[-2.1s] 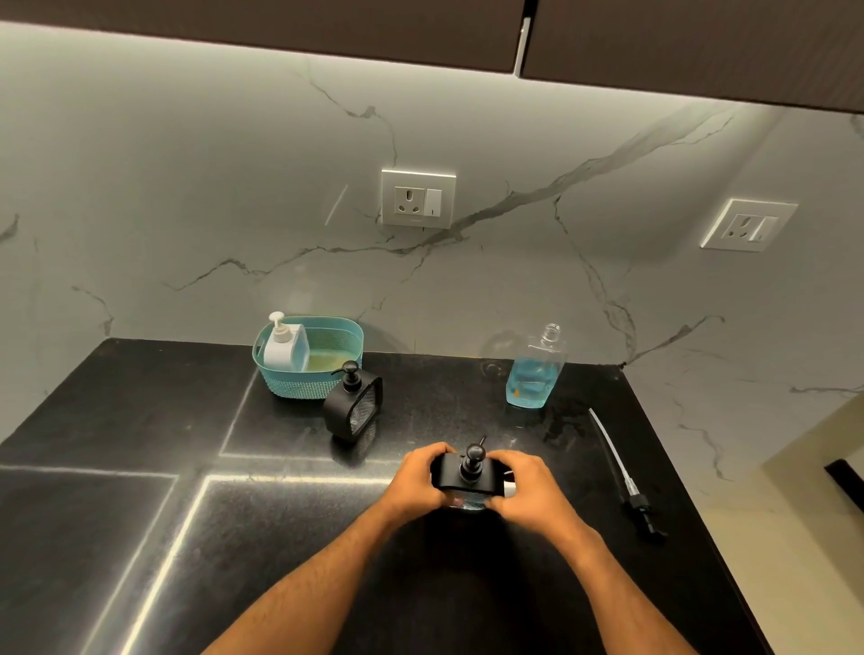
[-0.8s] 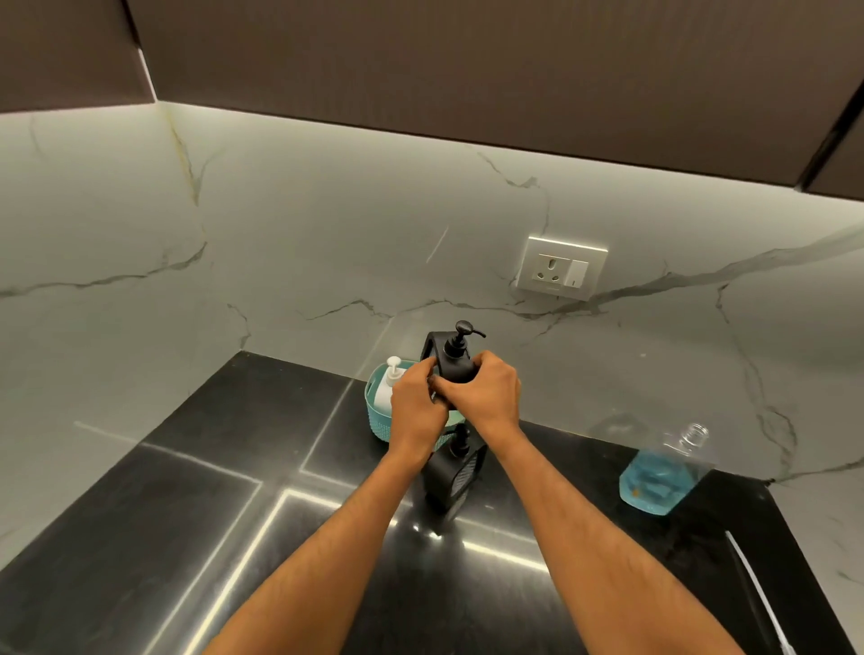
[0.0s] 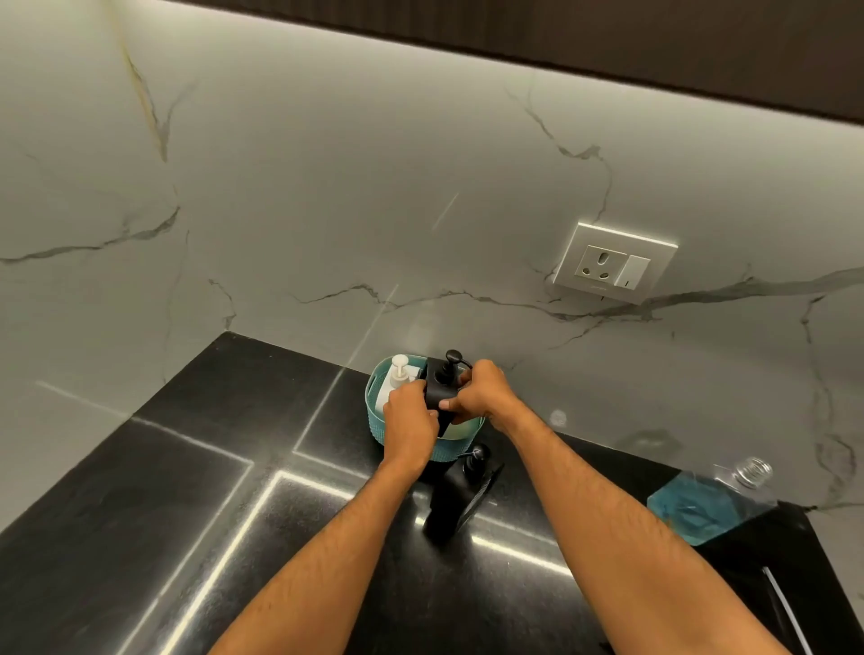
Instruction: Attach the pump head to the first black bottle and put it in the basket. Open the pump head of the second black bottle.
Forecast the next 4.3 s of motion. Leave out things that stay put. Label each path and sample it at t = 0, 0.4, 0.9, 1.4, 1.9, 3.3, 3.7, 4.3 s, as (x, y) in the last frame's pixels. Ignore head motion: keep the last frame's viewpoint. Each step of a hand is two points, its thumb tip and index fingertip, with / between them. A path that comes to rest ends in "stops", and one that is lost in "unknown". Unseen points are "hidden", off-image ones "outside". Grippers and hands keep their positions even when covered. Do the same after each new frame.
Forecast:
black pump bottle: (443, 385) (439, 391) (430, 388) (427, 392) (426, 392) (427, 403) stops
black pump bottle: (463, 492) (463, 492) (463, 492) (463, 492) (463, 492) (474, 476) (487, 488) (583, 607)
black pump head with short tube: (477, 459) (477, 459) (477, 459) (477, 459) (477, 459) (482, 459) (497, 475) (621, 610)
left hand: (425, 414)/(436, 398) (412, 402)/(425, 412) (420, 408)/(424, 417) (414, 419)/(404, 380) (419, 419)/(400, 377) (479, 506)/(468, 475) (509, 521)/(486, 485) (595, 642)/(587, 585)
right hand: (442, 411)/(459, 393) (436, 419)/(455, 398) (428, 422)/(444, 400) (425, 421)/(439, 400) (424, 419)/(433, 392) (500, 487)/(477, 446) (513, 508)/(498, 463) (601, 636)/(628, 592)

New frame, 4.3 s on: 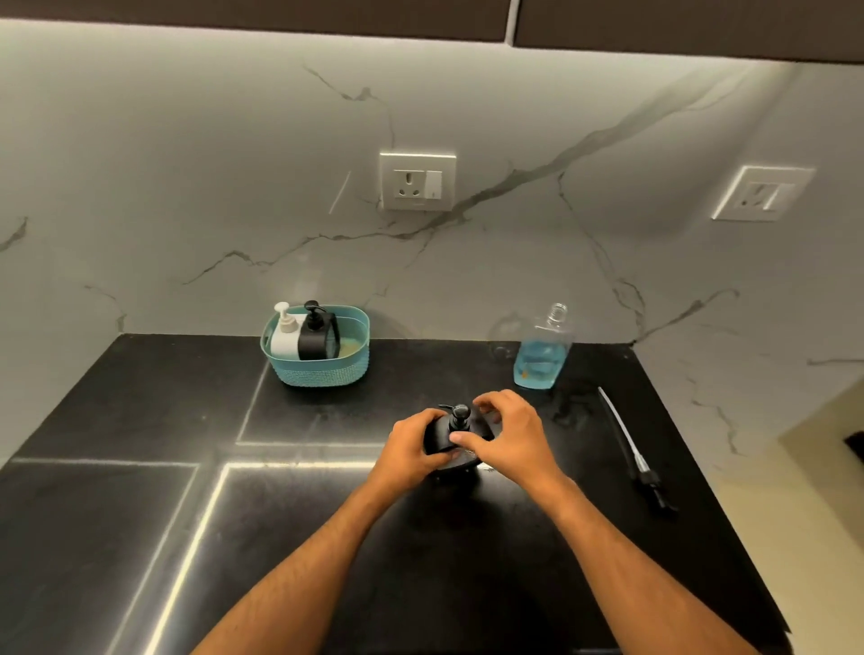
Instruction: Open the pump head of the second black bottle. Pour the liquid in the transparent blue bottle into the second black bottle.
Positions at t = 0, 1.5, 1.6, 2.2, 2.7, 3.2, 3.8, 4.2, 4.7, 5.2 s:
black pump bottle: (455, 439) (470, 460) (469, 460) (467, 456) (461, 449) (440, 436) (445, 447) (444, 454) (444, 450) (450, 419)
black pump head with short tube: (460, 417) (481, 433) (483, 435) (478, 431) (481, 412) (501, 410) (507, 462) (506, 475) (507, 474) (511, 494)
left hand: (460, 453)/(452, 421) (474, 480)/(471, 446) (476, 479)/(472, 443) (475, 473)/(471, 441) (463, 468)/(457, 434) (455, 458)/(429, 438) (478, 464)/(433, 445) (470, 479)/(441, 448) (471, 475)/(449, 445) (474, 445)/(457, 415)
right hand: (451, 438)/(473, 411) (463, 451)/(483, 422) (473, 451)/(484, 435) (466, 450)/(480, 432) (474, 430)/(476, 411) (490, 414)/(490, 393) (508, 486)/(514, 480) (505, 497)/(510, 483) (496, 484)/(511, 480) (541, 398)/(569, 376)

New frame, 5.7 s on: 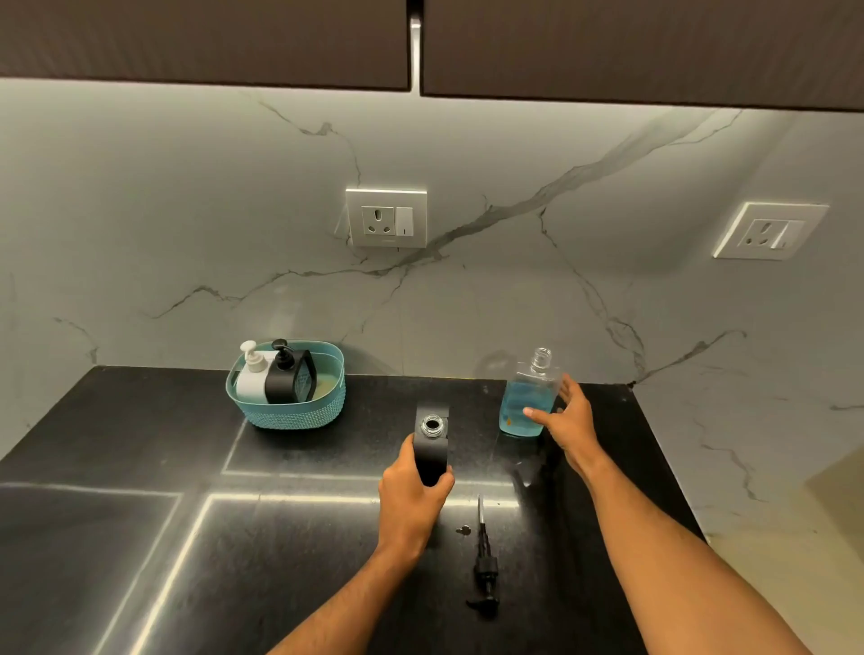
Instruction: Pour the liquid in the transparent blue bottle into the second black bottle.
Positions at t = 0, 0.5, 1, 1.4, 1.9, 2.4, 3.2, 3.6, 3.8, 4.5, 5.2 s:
black pump bottle: (431, 444) (435, 432) (430, 434) (425, 451) (420, 472) (427, 480) stops
clear bottle of blue liquid: (529, 397) (529, 399) (534, 404) (534, 416) (505, 453) (520, 473) (527, 470) stops
left hand: (453, 473)/(434, 436) (456, 458)/(436, 425) (453, 461)/(432, 427) (446, 483)/(428, 448) (440, 511)/(423, 478) (451, 521)/(428, 488) (452, 519)/(428, 479) (447, 522)/(425, 485) stops
right hand: (525, 415)/(549, 379) (516, 412)/(537, 389) (514, 415)/(542, 394) (510, 431)/(542, 400) (506, 471)/(529, 432) (508, 488)/(520, 438) (508, 493)/(513, 440) stops

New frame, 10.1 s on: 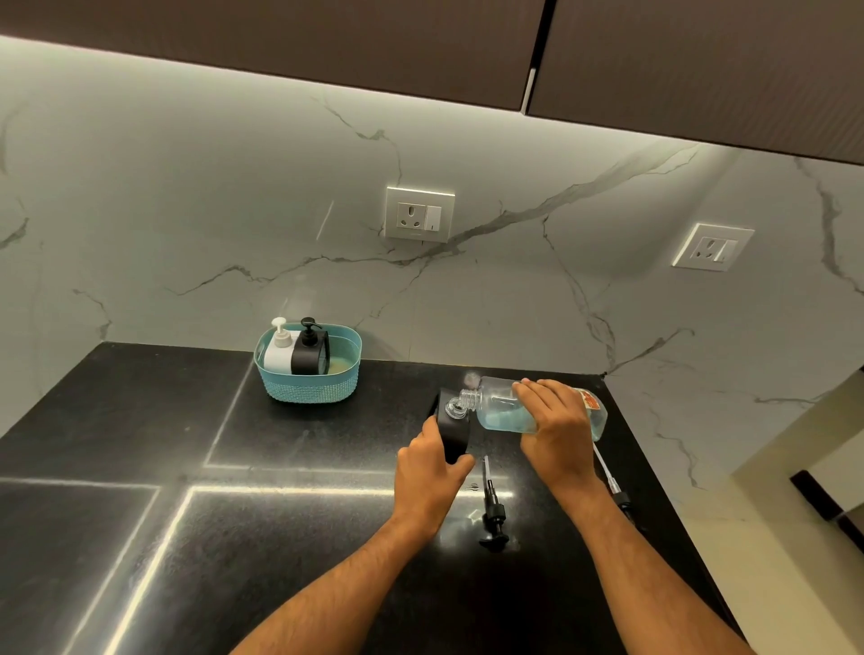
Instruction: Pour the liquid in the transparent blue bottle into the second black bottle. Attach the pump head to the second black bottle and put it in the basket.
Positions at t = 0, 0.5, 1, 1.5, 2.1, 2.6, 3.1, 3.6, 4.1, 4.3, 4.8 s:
black pump bottle: (454, 425) (453, 423) (456, 427) (451, 420) (452, 422) (453, 427) (453, 429) (456, 445) stops
black pump head with short tube: (494, 513) (494, 513) (494, 513) (494, 513) (494, 513) (494, 513) (494, 513) (491, 504) (521, 437) (514, 416) (498, 400)
clear bottle of blue liquid: (536, 409) (517, 395) (528, 387) (526, 371) (519, 373) stops
left hand: (469, 455)/(449, 431) (468, 451)/(446, 429) (455, 454)/(451, 427) (444, 439)/(443, 412) (432, 435)/(439, 412) (433, 438)/(443, 415) (442, 445)/(442, 415) (442, 457)/(444, 429) stops
right hand: (526, 431)/(521, 389) (504, 421)/(523, 385) (514, 403)/(535, 365) (516, 385)/(535, 355) (512, 387)/(529, 360) (513, 391)/(531, 357) (529, 408)/(539, 402) (474, 516)/(504, 505) (516, 449)/(519, 433) (510, 428)/(515, 405) (494, 410)/(496, 389)

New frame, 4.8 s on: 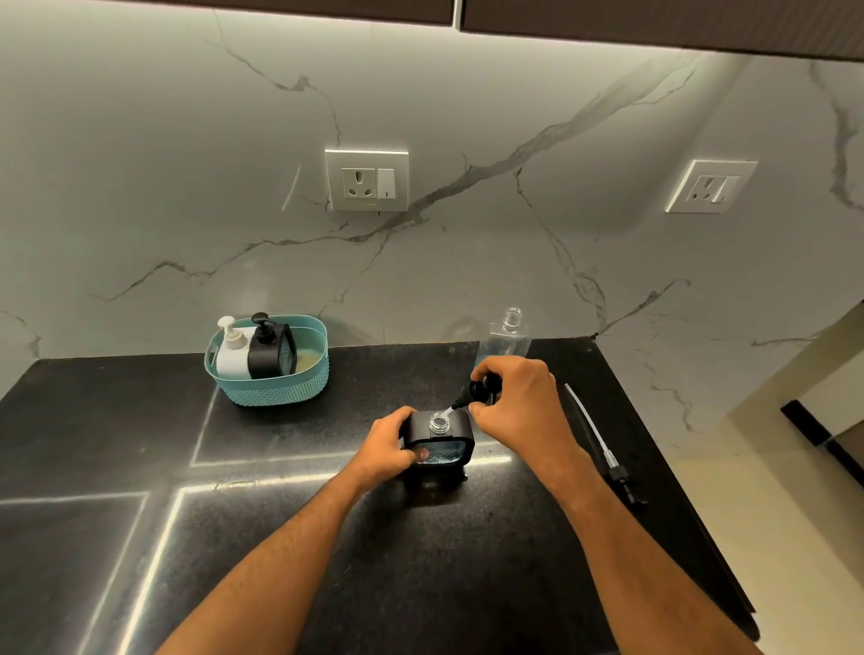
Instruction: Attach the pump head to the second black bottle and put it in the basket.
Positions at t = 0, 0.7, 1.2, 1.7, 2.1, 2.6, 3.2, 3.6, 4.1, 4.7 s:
black pump bottle: (439, 440) (431, 440) (433, 439) (433, 440) (434, 439) (432, 438) (436, 441) (437, 440) (439, 436) (403, 427)
black pump head with short tube: (478, 392) (443, 410) (442, 414) (442, 415) (442, 415) (439, 414) (439, 414) (441, 413) (440, 419) (406, 404)
left hand: (423, 455)/(422, 425) (425, 456)/(423, 426) (422, 455)/(422, 427) (423, 455)/(423, 428) (422, 455)/(424, 428) (423, 455)/(424, 428) (425, 456)/(422, 430) (425, 457)/(423, 430) (426, 456)/(422, 424) (375, 433)/(378, 391)
right hand: (473, 406)/(473, 382) (429, 430)/(440, 386) (423, 434)/(446, 404) (429, 433)/(453, 386) (423, 434)/(451, 385) (428, 429)/(450, 382) (435, 434)/(444, 382) (443, 432)/(441, 417) (448, 458)/(455, 404) (410, 450)/(418, 422)

